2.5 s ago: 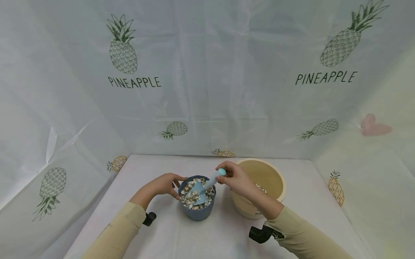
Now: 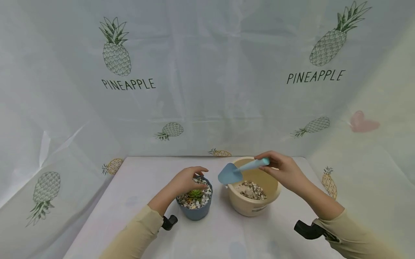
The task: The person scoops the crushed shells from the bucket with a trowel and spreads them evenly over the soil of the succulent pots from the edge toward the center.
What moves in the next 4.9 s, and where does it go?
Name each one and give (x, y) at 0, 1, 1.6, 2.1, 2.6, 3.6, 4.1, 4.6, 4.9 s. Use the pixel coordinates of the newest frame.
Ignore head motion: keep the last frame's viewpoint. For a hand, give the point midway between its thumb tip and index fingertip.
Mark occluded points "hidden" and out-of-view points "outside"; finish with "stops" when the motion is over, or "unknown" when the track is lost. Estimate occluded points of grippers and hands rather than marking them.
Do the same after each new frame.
light blue trowel: (237, 170) (259, 180) (249, 186) (248, 189) (250, 191) (259, 189) (262, 186) (264, 182) (267, 178)
left hand: (209, 181) (232, 187) (232, 187) (231, 187) (231, 187) (231, 187) (231, 187) (232, 189) (234, 190)
right hand: (260, 165) (274, 176) (261, 187) (263, 190) (266, 189) (280, 178) (285, 174) (290, 169) (293, 167)

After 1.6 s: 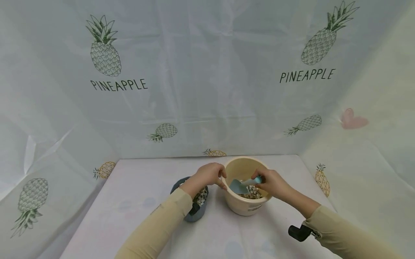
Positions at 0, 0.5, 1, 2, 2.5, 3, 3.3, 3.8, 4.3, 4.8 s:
light blue trowel: (244, 185) (244, 188) (246, 190) (254, 188) (257, 185) (259, 180) (262, 177) (258, 173) (242, 170) (223, 173)
left hand: (227, 187) (227, 186) (227, 187) (226, 187) (227, 187) (228, 189) (229, 190) (226, 189) (204, 182) (184, 185)
right hand: (257, 186) (258, 189) (261, 187) (274, 176) (279, 172) (284, 167) (287, 165) (284, 161) (267, 158) (247, 159)

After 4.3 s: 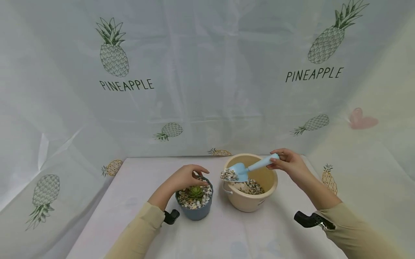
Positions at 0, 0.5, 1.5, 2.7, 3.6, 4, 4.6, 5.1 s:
light blue trowel: (247, 170) (228, 172) (216, 177) (209, 182) (203, 182) (204, 184) (205, 184) (201, 180)
left hand: (209, 181) (190, 184) (184, 195) (186, 198) stops
right hand: (273, 158) (253, 158) (237, 161) (229, 167) (216, 171) (217, 178) (222, 173) (214, 170)

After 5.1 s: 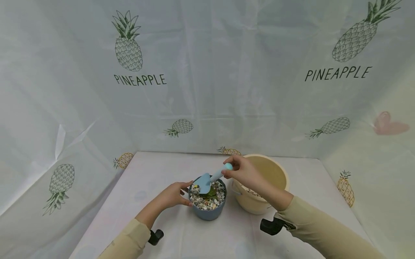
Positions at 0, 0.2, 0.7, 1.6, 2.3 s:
light blue trowel: (211, 180) (211, 178) (213, 178) (238, 170) (265, 173)
right hand: (224, 170) (224, 170) (226, 170) (257, 164) (286, 166)

